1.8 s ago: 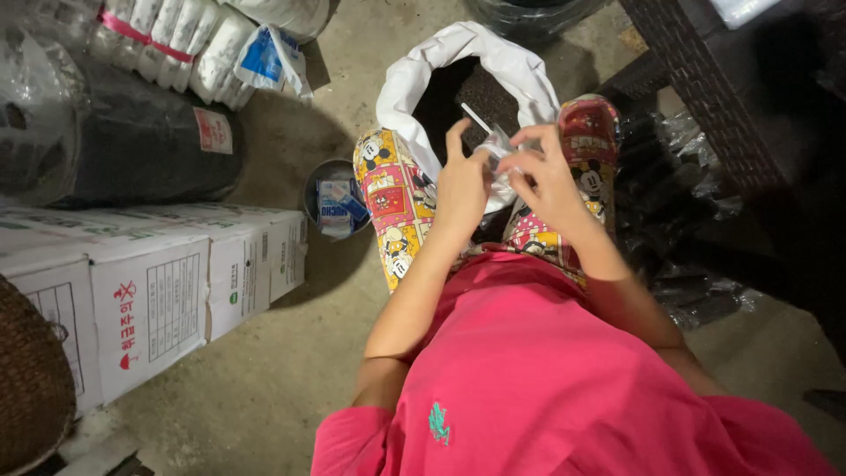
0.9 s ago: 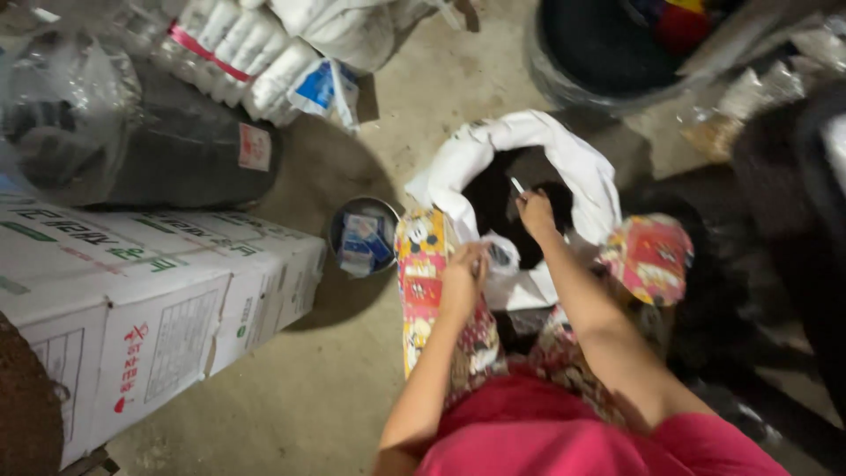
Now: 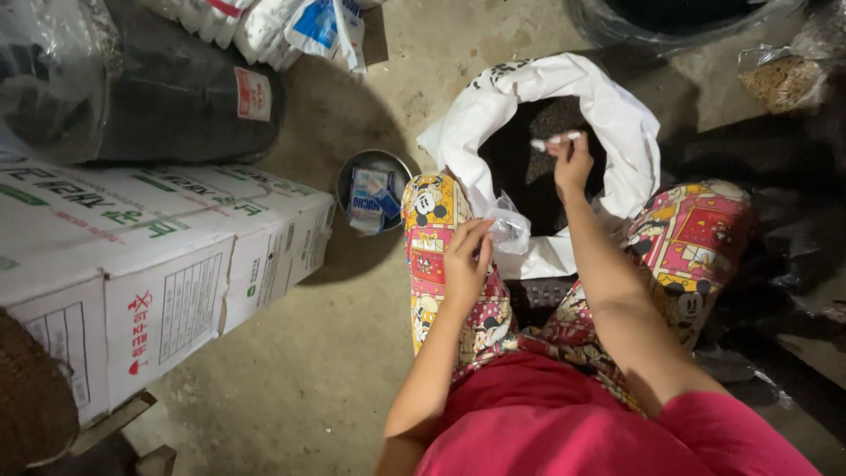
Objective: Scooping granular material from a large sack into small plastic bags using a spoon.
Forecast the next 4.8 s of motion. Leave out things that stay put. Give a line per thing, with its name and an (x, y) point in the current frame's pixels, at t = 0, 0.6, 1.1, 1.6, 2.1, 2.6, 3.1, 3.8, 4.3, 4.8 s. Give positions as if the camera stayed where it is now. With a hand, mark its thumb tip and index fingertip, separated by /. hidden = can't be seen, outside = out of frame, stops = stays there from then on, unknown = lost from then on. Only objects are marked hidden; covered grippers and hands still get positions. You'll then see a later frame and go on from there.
white plastic spoon: (554, 141) (517, 152) (502, 185) (517, 170) (531, 160) (553, 154) (553, 128) (535, 137) (523, 144) (563, 163)
small clear plastic bag: (508, 229) (501, 239) (500, 238) (501, 239) (504, 240) (503, 241) (506, 241) (503, 238) (505, 237) (515, 214)
left hand: (491, 234)/(496, 221) (483, 243)/(487, 229) (481, 243)/(486, 232) (483, 246)/(485, 232) (487, 246)/(488, 232) (485, 244)/(489, 233) (488, 248)/(490, 233) (485, 248)/(487, 233) (487, 243)/(491, 232) (498, 216)/(505, 204)
right hand: (564, 134)/(564, 138) (517, 150)/(515, 151) (497, 197)/(505, 193) (515, 171)/(514, 172) (534, 154)/(529, 149) (556, 156)/(558, 145) (549, 127)/(544, 121) (518, 128)/(516, 116) (522, 135)/(521, 137) (569, 150)/(561, 155)

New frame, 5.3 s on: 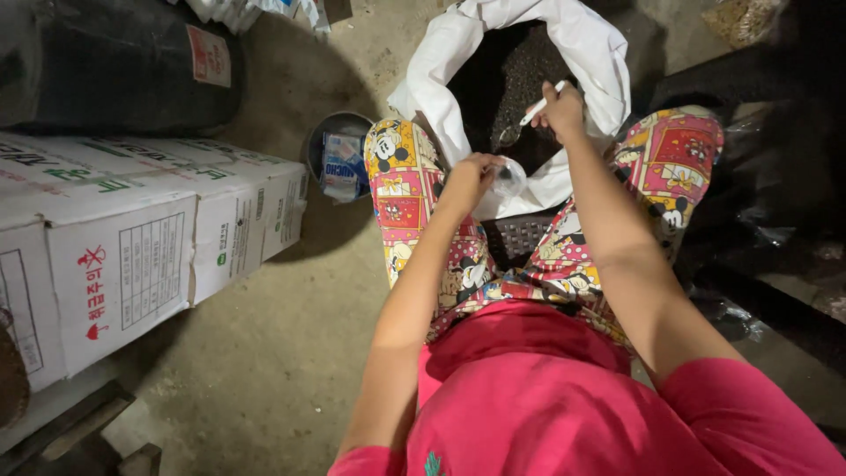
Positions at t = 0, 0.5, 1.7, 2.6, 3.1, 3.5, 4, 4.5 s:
white plastic spoon: (533, 112) (538, 112) (535, 139) (542, 118) (537, 119) (530, 114) (532, 137) (534, 107)
small clear plastic bag: (504, 178) (511, 145) (490, 133) (501, 138) (502, 135) (487, 126) (481, 125) (503, 150)
left hand: (491, 176)/(501, 162) (495, 150)/(499, 131) (479, 143)/(482, 123) (488, 148)/(492, 127) (490, 143)/(492, 124) (477, 139)/(475, 119) (471, 135)/(472, 117) (491, 154)/(497, 139)
right hand: (547, 85)/(547, 94) (552, 82)/(553, 86) (543, 119)/(538, 130) (580, 92)/(569, 97) (552, 106)/(547, 102) (549, 106)/(543, 105) (557, 127)/(544, 132) (576, 92)/(561, 95)

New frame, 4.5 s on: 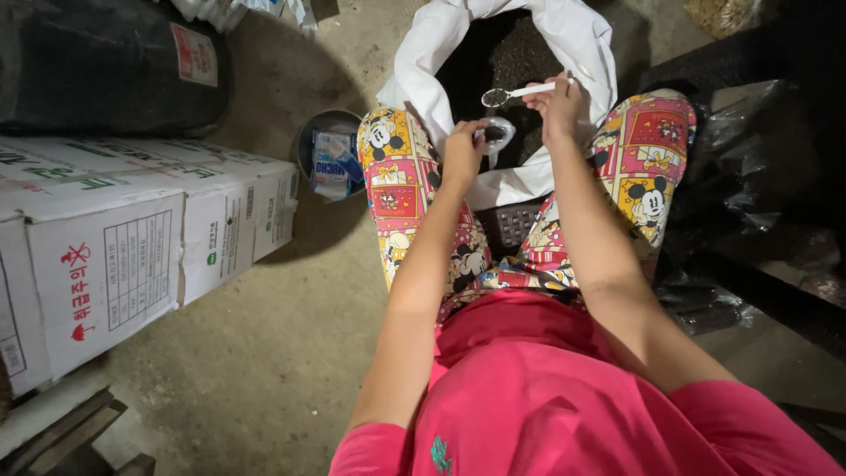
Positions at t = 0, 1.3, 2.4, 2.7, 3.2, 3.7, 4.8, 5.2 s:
white plastic spoon: (524, 91) (512, 130) (509, 139) (514, 146) (497, 120) (506, 126) (505, 141) (492, 149)
small clear plastic bag: (494, 135) (489, 119) (472, 128) (471, 131) (495, 163) (479, 145) (470, 149) (459, 132)
left hand: (482, 139)/(487, 124) (480, 128)/(483, 107) (466, 135)/(468, 116) (465, 137)/(466, 117) (487, 162)/(491, 153) (471, 150)/(471, 135) (459, 151)/(469, 140) (449, 142)/(454, 126)
right hand: (564, 74)/(550, 79) (514, 101)/(508, 114) (513, 126)/(511, 128) (497, 143)/(504, 141) (534, 101)/(522, 103) (536, 104)/(521, 109) (503, 132)/(500, 138) (512, 130)/(505, 132)

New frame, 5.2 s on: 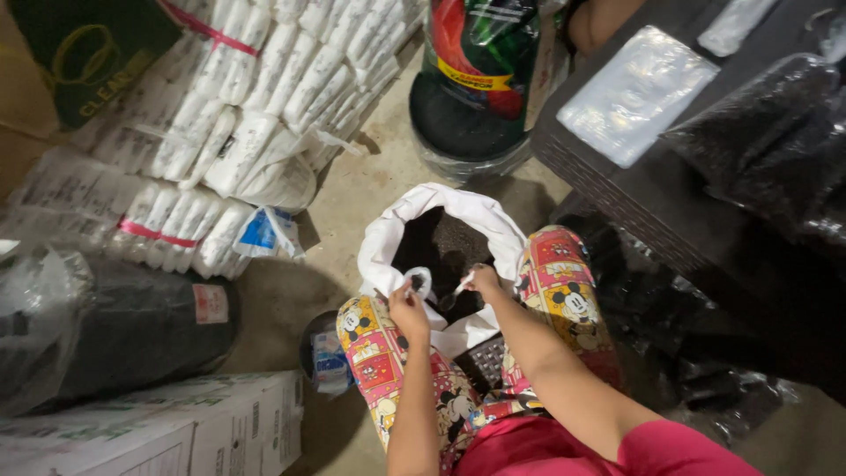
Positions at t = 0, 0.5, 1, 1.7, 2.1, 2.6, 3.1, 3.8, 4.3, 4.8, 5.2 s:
white plastic spoon: (461, 286) (455, 267) (433, 279) (459, 287) (463, 297) (454, 272) (434, 276) (454, 287) (463, 293) (458, 276) (457, 270)
small clear plastic bag: (418, 283) (435, 292) (435, 297) (428, 288) (425, 288) (429, 292) (435, 295) (426, 288) (423, 288) (436, 295) (440, 294)
left hand: (412, 293)/(412, 279) (426, 295)/(426, 282) (430, 292)/(430, 278) (424, 294)/(421, 278) (420, 293)/(417, 279) (420, 294)/(420, 282) (430, 292)/(430, 279) (420, 291)/(418, 278) (418, 291)/(416, 278) (430, 298)/(432, 284) (435, 295)/(433, 282)
right hand: (472, 266)/(468, 269) (473, 244)/(466, 250) (434, 272)/(430, 270) (463, 266)/(461, 277) (454, 309)/(465, 295) (474, 248)/(463, 256) (435, 268)/(433, 267) (460, 266)/(463, 274) (469, 278)/(465, 282) (472, 253)/(462, 255) (470, 246)/(465, 250)

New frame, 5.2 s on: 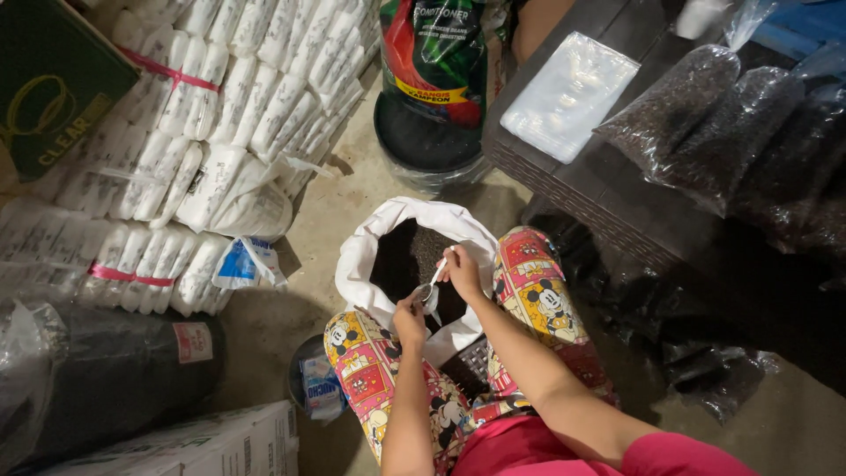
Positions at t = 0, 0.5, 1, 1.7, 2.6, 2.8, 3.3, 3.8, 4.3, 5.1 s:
white plastic spoon: (438, 274) (447, 250) (446, 264) (446, 282) (442, 256) (448, 253) (445, 273) (441, 275) (439, 278) hidden
small clear plastic bag: (424, 300) (412, 293) (417, 292) (410, 294) (421, 291) (418, 276) (424, 268) (424, 274) (426, 276) (428, 289)
left hand: (419, 301)/(417, 289) (407, 297)/(406, 283) (408, 298)/(407, 285) (411, 297)/(411, 283) (417, 293)/(416, 282) (413, 279)/(413, 270) (415, 277)/(414, 262) (415, 281)/(414, 269) (420, 286)/(423, 274) (428, 299)/(421, 282)
right hand: (447, 249)/(443, 253) (457, 238)/(449, 240) (444, 261)/(446, 264) (454, 250)/(448, 255) (458, 227)/(451, 236) (449, 227)/(447, 232) (435, 250)/(436, 258) (431, 260)/(431, 261) (429, 265)/(429, 264) (455, 256)/(454, 266)

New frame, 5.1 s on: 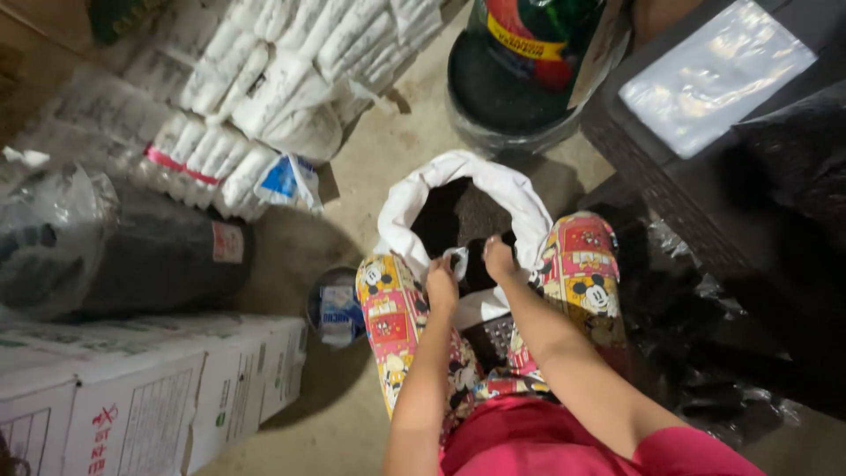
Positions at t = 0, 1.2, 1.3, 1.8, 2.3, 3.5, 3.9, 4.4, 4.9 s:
white plastic spoon: hidden (475, 240) (470, 239) (482, 222) (479, 260) (470, 246) (484, 226) (486, 251) (488, 271)
right hand: (487, 238)/(483, 247) (493, 219)/(485, 222) (480, 223)/(474, 224) (495, 211)/(487, 211) (472, 250)/(465, 250) (495, 218)/(487, 227) (505, 212)/(495, 212) (473, 249)/(471, 252) (483, 255)/(488, 257)

